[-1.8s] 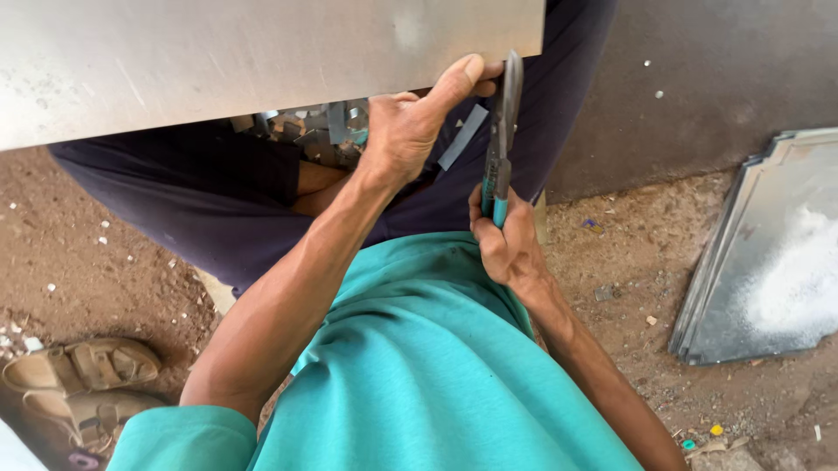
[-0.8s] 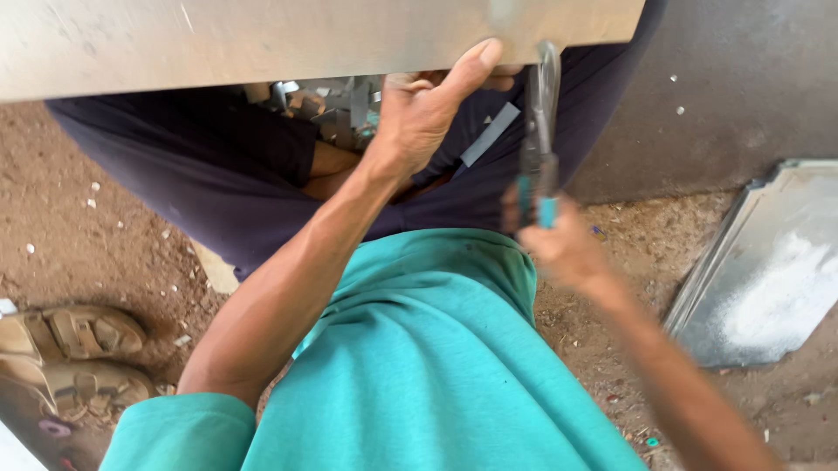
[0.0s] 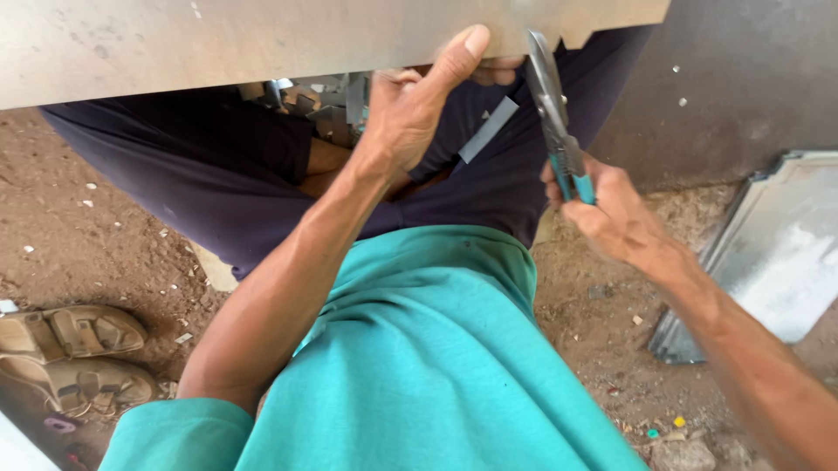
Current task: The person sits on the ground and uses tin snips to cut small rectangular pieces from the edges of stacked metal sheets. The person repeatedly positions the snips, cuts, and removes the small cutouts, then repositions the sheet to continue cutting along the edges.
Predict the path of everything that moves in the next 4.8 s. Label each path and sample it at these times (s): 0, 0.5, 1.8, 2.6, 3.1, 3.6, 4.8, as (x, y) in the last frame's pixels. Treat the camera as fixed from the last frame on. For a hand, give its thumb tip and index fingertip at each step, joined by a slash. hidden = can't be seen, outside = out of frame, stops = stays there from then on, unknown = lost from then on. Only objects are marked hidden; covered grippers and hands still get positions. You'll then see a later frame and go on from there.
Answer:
tin snips with teal handles: (557, 128) (528, 139) (483, 107) (468, 108) (452, 95) (451, 86) (497, 140)
large metal sheet with corner holes: (308, 39) (291, 39) (238, 17) (221, 37) (177, 68) (179, 51) (179, 13)
left hand: (479, 48)/(499, 50) (497, 39)/(504, 25) (265, 44)/(314, 32) (355, 21)/(379, 14) (404, 11)/(417, 6) (407, 11)/(419, 3) (21, 217)/(46, 223)
right hand: (575, 210)/(559, 186) (506, 232)/(493, 197) (499, 212)/(476, 184) (433, 208)/(416, 173) (394, 192)/(388, 175) (394, 179)/(400, 173) (460, 216)/(449, 212)

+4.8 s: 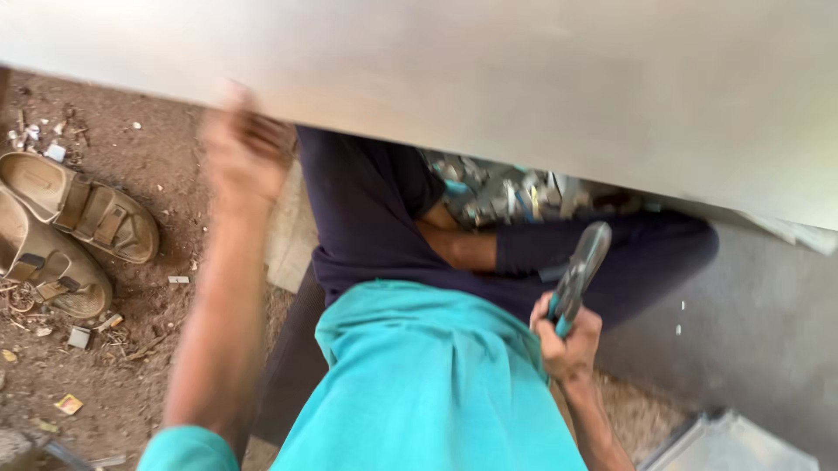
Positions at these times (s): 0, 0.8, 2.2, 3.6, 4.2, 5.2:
tin snips with teal handles: (575, 281) (440, 184) (546, 245) (579, 327) stops
large metal sheet with corner holes: (471, 76) (379, 80) (397, 66) outside (555, 75) (550, 127)
left hand: (236, 87)/(247, 105) (362, 128)/(384, 136) (534, 130)/(522, 145) (348, 108)/(342, 106) (524, 216)/(512, 219) (577, 242)/(557, 259)
right hand: (540, 315)/(534, 307) (486, 249)/(471, 229) (553, 306)/(568, 291) (607, 215)/(610, 214) (603, 202)/(606, 189) (658, 280)/(667, 276)

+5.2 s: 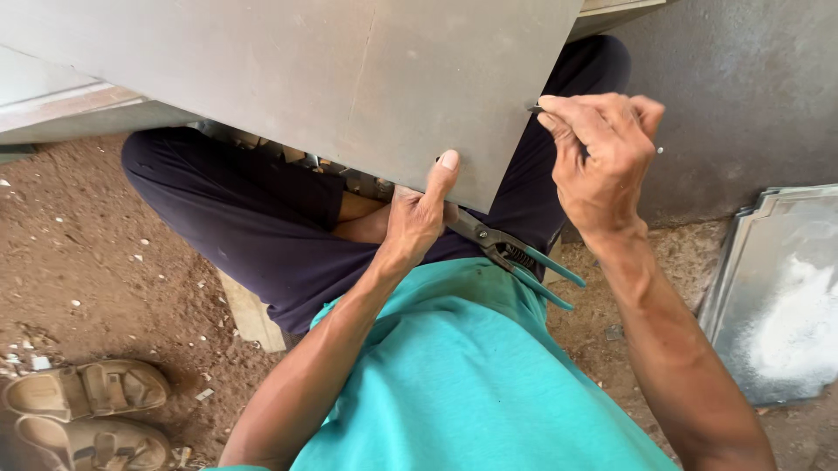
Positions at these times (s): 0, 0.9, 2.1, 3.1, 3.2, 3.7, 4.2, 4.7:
tin snips with teal handles: (501, 246) (501, 246) (481, 245) (573, 209) (574, 206) (525, 247) (400, 213) (390, 206)
large metal sheet with corner holes: (334, 81) (308, 77) (291, 83) (424, 88) (419, 87) (443, 52) (276, 96) (259, 107)
small dark notched metal marking gauge: (538, 109) (535, 87) (528, 175) stops
left hand: (447, 156)/(453, 179) (432, 149)/(437, 161) (319, 146)/(332, 151) (559, 142)/(559, 139) (556, 142)/(557, 141) (408, 148)/(407, 131) (280, 214)/(286, 203) (268, 215)/(280, 212)
right hand: (549, 128)/(552, 118) (567, 110)/(552, 95) (541, 291)/(538, 244) (557, 286)/(542, 267) (556, 281)/(543, 271) (530, 292)/(517, 286) (427, 273)/(412, 251) (417, 262)/(411, 256)

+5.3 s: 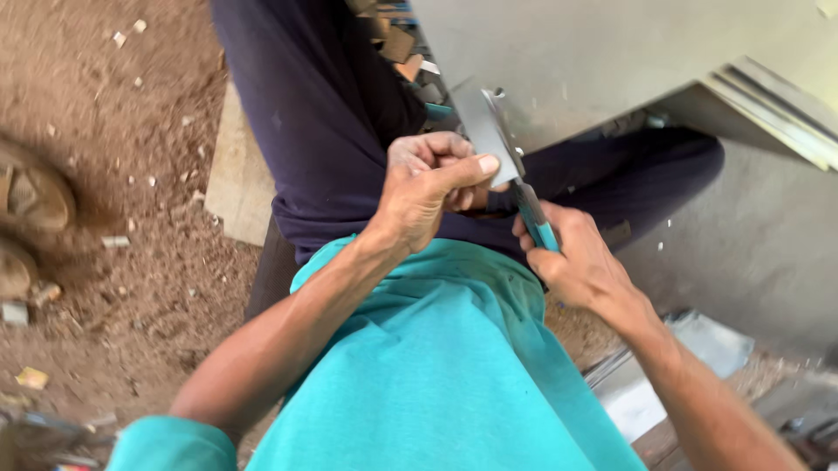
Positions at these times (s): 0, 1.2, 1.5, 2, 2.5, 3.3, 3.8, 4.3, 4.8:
tin snips with teal handles: (521, 186) (500, 216) (470, 154) (488, 135) (594, 261) (607, 263) (590, 255) (562, 203) (533, 258)
large metal sheet with corner holes: (589, 55) (495, 13) (440, 3) (455, 19) (569, 87) (610, 112) (593, 116) (583, 85) (589, 53)
left hand: (485, 168)/(472, 175) (376, 122)/(391, 122) (341, 119)/(357, 91) (329, 53)/(341, 75) (620, 194)/(612, 195) (656, 220)/(649, 219) (580, 185)/(568, 185) (527, 149)/(528, 150) (560, 146)/(549, 131)
right hand: (535, 259)/(526, 247) (533, 277)/(508, 247) (519, 219)/(491, 196) (544, 188)/(544, 186) (538, 319)/(529, 280) (558, 295)/(552, 283) (565, 292)/(556, 289) (570, 260)/(558, 250) (536, 308)/(537, 304)

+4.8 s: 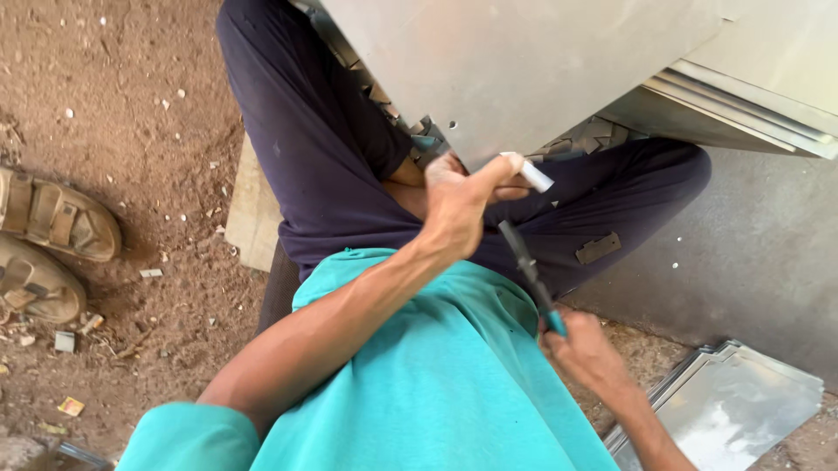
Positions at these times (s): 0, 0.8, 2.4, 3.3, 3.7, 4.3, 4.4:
tin snips with teal handles: (530, 275) (539, 321) (503, 279) stops
large metal sheet with corner holes: (524, 68) (572, 39) outside outside (539, 2) (558, 28) (565, 25)
small dark notched metal marking gauge: (597, 249) (597, 249) (597, 249) (672, 246) (600, 200) (666, 232) (673, 235)
left hand: (513, 156)/(506, 145) (586, 280)/(595, 275) (412, 113)/(409, 142) (582, 149)/(669, 144) (584, 162)/(672, 146) (578, 160)/(672, 156) (579, 162)/(676, 157)
right hand: (542, 328)/(545, 324) (528, 297)/(536, 290) unknown

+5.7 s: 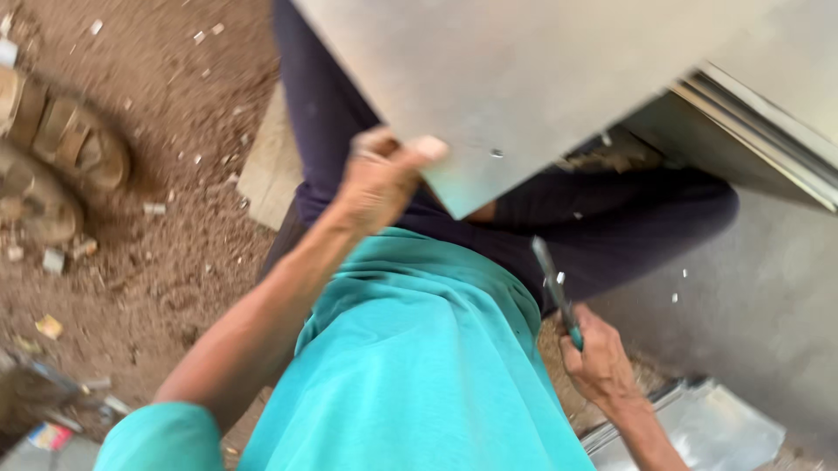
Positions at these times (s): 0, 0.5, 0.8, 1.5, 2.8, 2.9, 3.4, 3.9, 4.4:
tin snips with teal handles: (558, 290) (530, 213) (541, 218) (566, 266) (593, 248) (588, 245) (607, 263) (519, 277) (524, 276)
large metal sheet with corner holes: (504, 76) (463, 66) (478, 77) (557, 97) (563, 103) (559, 98) (521, 65) (492, 52) (488, 56)
left hand: (428, 147)/(426, 135) (429, 179)/(440, 146) (427, 159)/(429, 124) (636, 205)/(631, 212) (634, 205)/(625, 209) (631, 204)/(622, 209) (597, 224)/(593, 209) (626, 193)/(643, 174) (618, 201)/(640, 187)
right hand: (566, 335)/(562, 317) (560, 284)/(537, 256) (566, 285)/(563, 279) (519, 325)/(519, 280) (545, 277)/(537, 267) (544, 272)/(536, 267) (584, 314)/(577, 320) (505, 325)/(503, 324) (505, 326)/(502, 330)

